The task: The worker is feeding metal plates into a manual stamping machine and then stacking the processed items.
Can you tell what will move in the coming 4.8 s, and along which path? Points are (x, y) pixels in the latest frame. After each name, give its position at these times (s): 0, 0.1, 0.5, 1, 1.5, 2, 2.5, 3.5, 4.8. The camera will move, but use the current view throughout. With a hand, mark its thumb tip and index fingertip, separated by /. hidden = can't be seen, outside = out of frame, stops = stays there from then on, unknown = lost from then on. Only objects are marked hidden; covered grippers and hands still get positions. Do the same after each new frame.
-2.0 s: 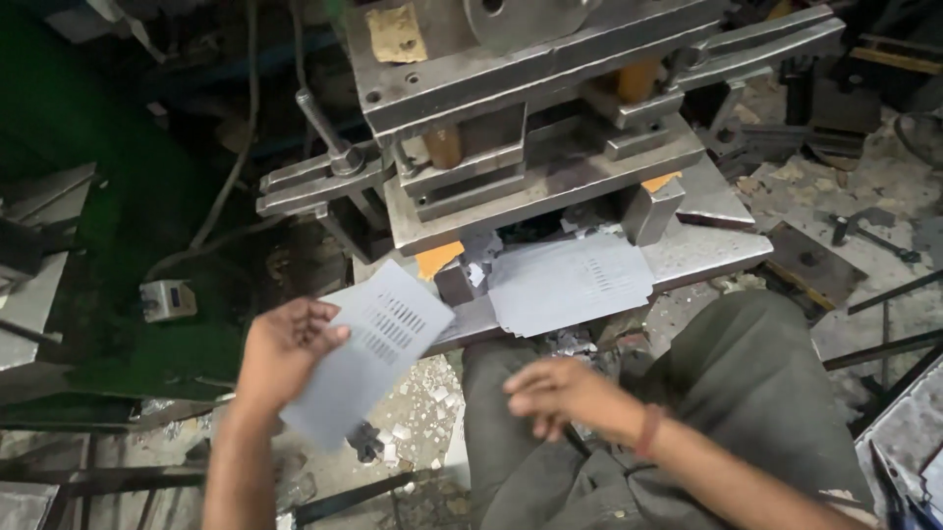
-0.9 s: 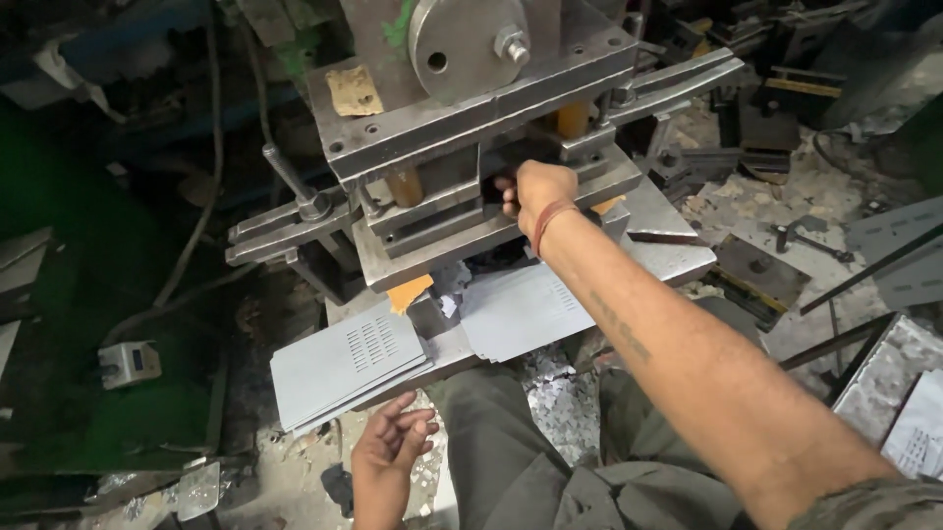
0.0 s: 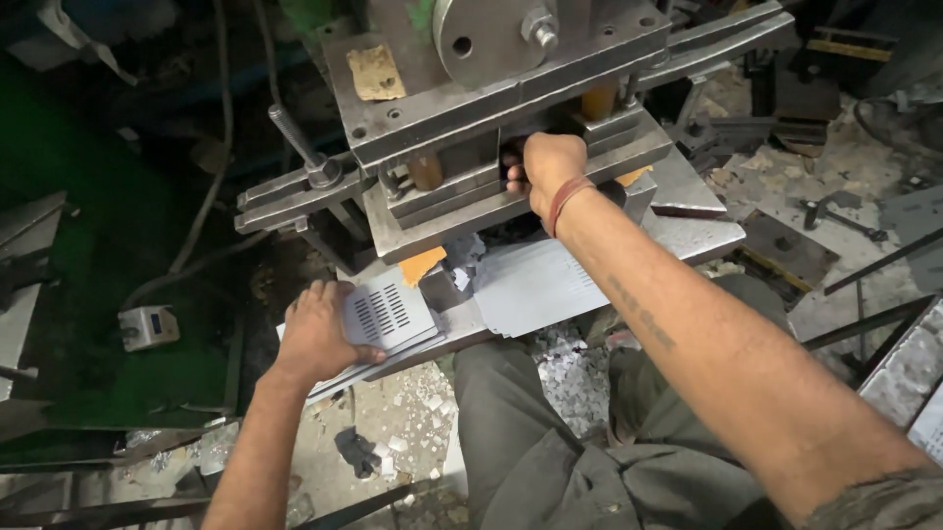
grey slotted metal plate: hidden hidden (526, 197) (558, 285) (558, 285) (558, 285) (558, 285) hidden hidden
grey slotted metal plate: (365, 321) (363, 322) (327, 365) (501, 331) (536, 142) hidden hidden (534, 300) (534, 300)
grey slotted metal plate: hidden hidden (352, 336) (352, 336) (352, 336) (352, 336) (372, 323) (515, 309) hidden
grey slotted metal plate: hidden hidden hidden hidden hidden hidden hidden (336, 345) (370, 321)
left hand: (382, 363)/(349, 293) (380, 361)/(345, 291) (305, 365)/(288, 346) (474, 322)/(465, 300) (429, 345)/(419, 310) (413, 367)/(410, 343) (386, 366)/(354, 296) (442, 308)/(428, 269) (385, 367)/(350, 297)
right hand: (539, 145)/(516, 154) (539, 138)/(519, 150) (565, 212)/(554, 230) (542, 350)/(540, 359) (551, 160)/(538, 162) (541, 150)/(521, 147) (544, 137)/(527, 147) (565, 305)/(555, 314) (544, 150)/(523, 152)

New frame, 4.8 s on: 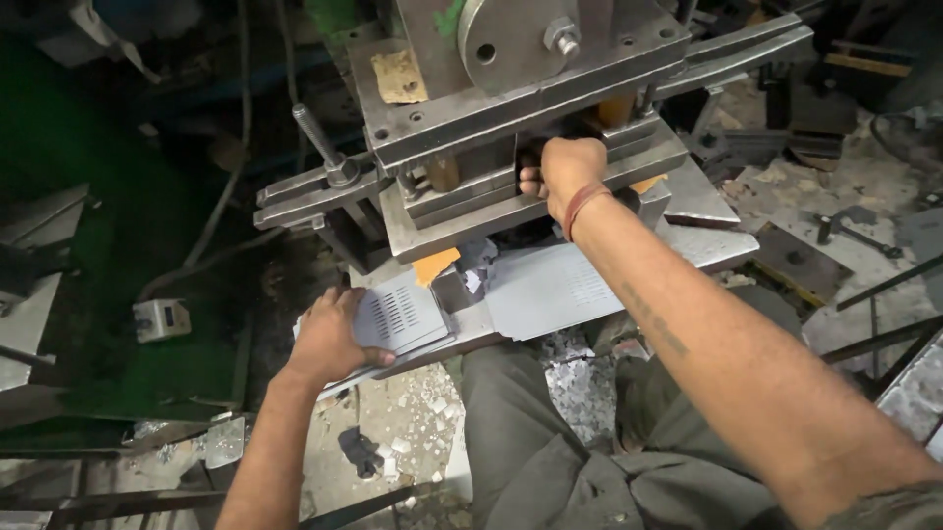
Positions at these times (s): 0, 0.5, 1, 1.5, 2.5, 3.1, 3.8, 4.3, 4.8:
grey slotted metal plate: hidden (560, 231) (601, 288) (601, 288) (601, 288) hidden hidden hidden hidden
grey slotted metal plate: (380, 319) (337, 356) (517, 336) (559, 139) hidden (578, 287) (579, 298) stops
grey slotted metal plate: hidden (354, 336) (354, 336) (354, 336) (376, 320) (402, 362) (560, 147) (565, 179) (570, 216)
left hand: (394, 365)/(362, 295) (316, 352)/(302, 333) (487, 316)/(470, 282) (416, 329)/(409, 299) (388, 370)/(356, 302) (371, 354)/(367, 343) (419, 345)/(410, 309) (396, 359)/(387, 327) (385, 368)/(358, 298)
right hand: (559, 155)/(538, 156) (599, 262)/(599, 267) (547, 336)/(551, 349) (568, 160)/(558, 159) (566, 148)/(550, 156) (603, 313)/(600, 338) (577, 161)/(565, 162) (559, 158)/(542, 153) (562, 156)/(543, 153)

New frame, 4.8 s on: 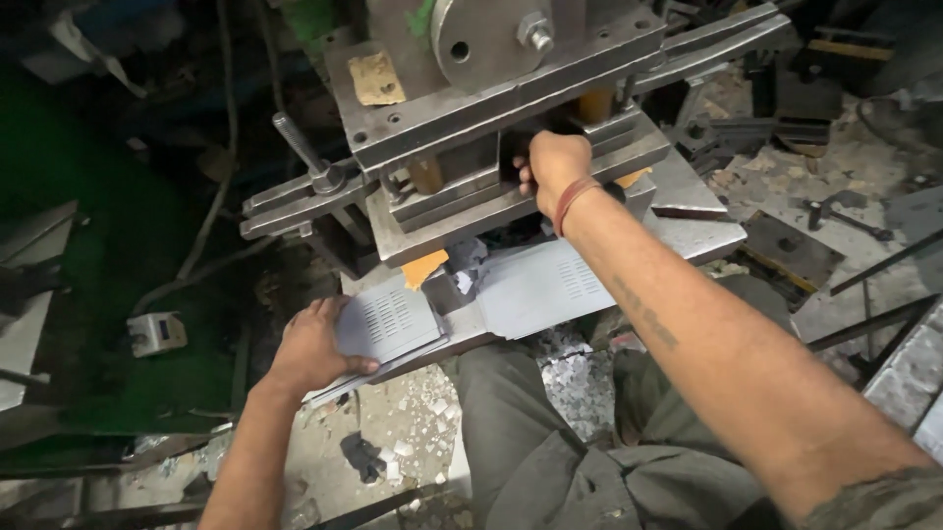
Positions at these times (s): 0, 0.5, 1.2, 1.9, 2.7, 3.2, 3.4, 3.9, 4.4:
grey slotted metal plate: (546, 211) (552, 252) (552, 290) (552, 290) (552, 290) (552, 290) hidden hidden hidden
grey slotted metal plate: (368, 327) (333, 346) (546, 200) hidden hidden (552, 221) (562, 286) (552, 296) (552, 296)
grey slotted metal plate: hidden (361, 332) (361, 332) (361, 332) (366, 319) (313, 382) (374, 385) (543, 225) hidden
left hand: (376, 372)/(347, 303) (295, 354)/(279, 341) (379, 336)/(361, 305) (389, 362)/(380, 333) (376, 366)/(340, 274) (276, 380)/(277, 380) (340, 388)/(338, 373) (403, 342)/(392, 309) (405, 379)/(400, 350)
right hand: (542, 152)/(523, 150) (598, 285)/(582, 283) (597, 204)/(581, 207) (541, 154)/(523, 151) (539, 152)/(520, 153) (593, 258)/(579, 257) (593, 313)/(590, 341) (593, 222)/(573, 219) (548, 147)/(530, 146)

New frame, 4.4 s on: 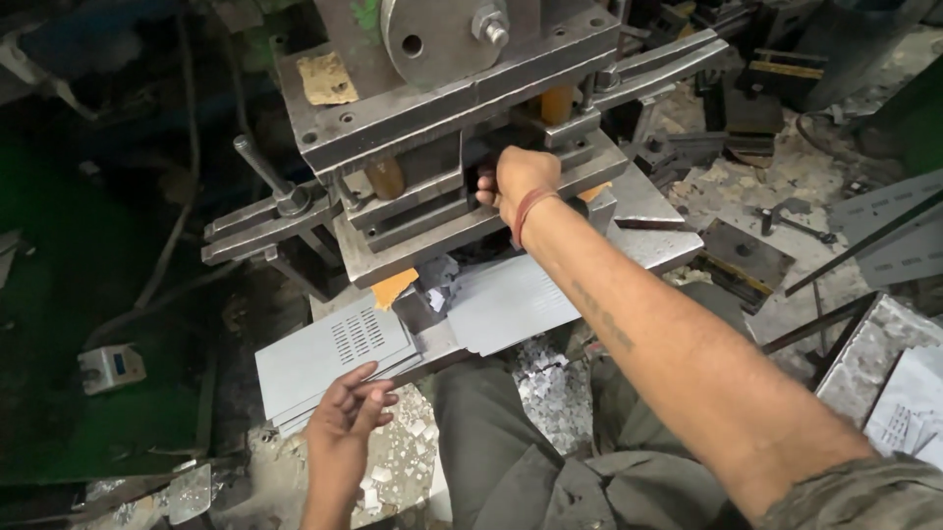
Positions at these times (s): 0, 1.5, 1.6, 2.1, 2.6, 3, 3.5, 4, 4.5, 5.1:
grey slotted metal plate: hidden (479, 192) (492, 224) (515, 305) (515, 305) (515, 305) (515, 305) (515, 305) (515, 305) hidden
grey slotted metal plate: (332, 355) (298, 396) (296, 415) (474, 361) (497, 151) hidden hidden hidden hidden (525, 293)
grey slotted metal plate: hidden (334, 357) (334, 357) (334, 357) (334, 357) (334, 357) (334, 357) (334, 357) (345, 344) (324, 407)
left hand: (378, 398)/(373, 369) (260, 407)/(250, 393) (257, 427)/(252, 417) (437, 354)/(435, 325) (386, 377)/(378, 344) (381, 403)/(374, 373) (377, 409)/(372, 378) (334, 366)/(324, 331) (358, 385)/(318, 321) (280, 419)/(266, 408)
right hand: (511, 164)/(493, 163) (508, 184)/(494, 187) (540, 242)/(525, 245) (518, 362)/(505, 361) (507, 170)/(503, 166) (507, 166)/(489, 166) (495, 167)/(476, 169) (500, 172)/(479, 171) (507, 165)/(489, 177) (563, 318)/(552, 329)

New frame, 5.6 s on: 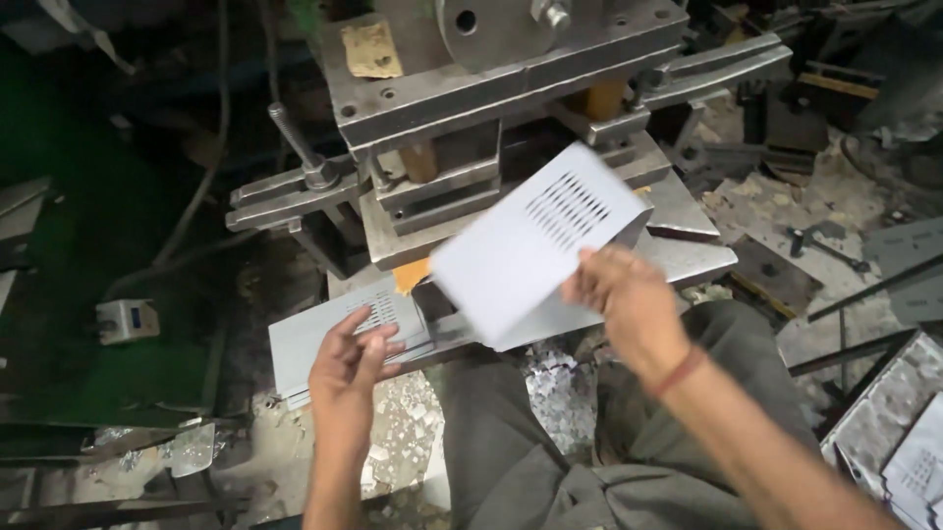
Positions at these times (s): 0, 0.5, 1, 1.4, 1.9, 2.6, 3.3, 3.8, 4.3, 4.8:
grey slotted metal plate: (536, 238) hidden hidden hidden (544, 286) (527, 297) (527, 297) (527, 297) (527, 297) hidden
grey slotted metal plate: (327, 337) (327, 337) (327, 337) (352, 324) (300, 357) (527, 193) hidden hidden hidden (537, 298)
grey slotted metal plate: hidden hidden hidden hidden (335, 334) (335, 334) (335, 334) (340, 332) (323, 341) (419, 403)
left hand: (379, 345)/(365, 311) (382, 407)/(371, 378) (377, 400)/(373, 370) (363, 364)/(335, 294) (265, 358)/(255, 346) (361, 372)/(349, 337) (393, 416)/(384, 384) (355, 359)/(316, 292) (306, 341)/(282, 318) (389, 399)/(376, 377)
right hand: (587, 255)/(574, 261) (538, 158)/(524, 149) (529, 161)/(511, 155) (543, 147)/(524, 157) (582, 315)/(569, 320) (571, 197)/(557, 198) (540, 155)/(524, 150) (531, 162)/(512, 163) (535, 147)/(514, 156) (555, 363)/(547, 368)

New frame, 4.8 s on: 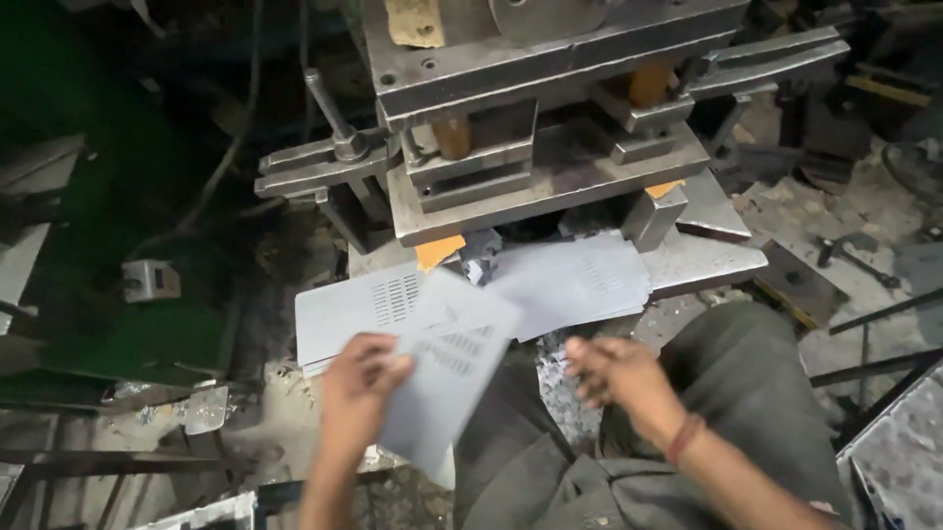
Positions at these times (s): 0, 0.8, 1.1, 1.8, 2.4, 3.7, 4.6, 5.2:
grey slotted metal plate: (439, 375) hidden hidden hidden hidden (555, 284) stops
grey slotted metal plate: (361, 312) (361, 312) (361, 312) (361, 312) (407, 288) (601, 191) hidden hidden
left hand: (409, 369)/(397, 347) (419, 377)/(409, 342) (417, 391)/(405, 361) (383, 331)/(373, 291) (389, 335)/(373, 256) (399, 349)/(392, 315) (375, 336)/(360, 298) (366, 336)/(338, 265)
right hand: (577, 350)/(568, 354) (586, 141)/(580, 133) (593, 130)/(586, 117) (582, 139)/(565, 131) (593, 127)/(570, 134) (633, 219)/(615, 215) (569, 138)/(550, 140) (575, 123)/(561, 138)

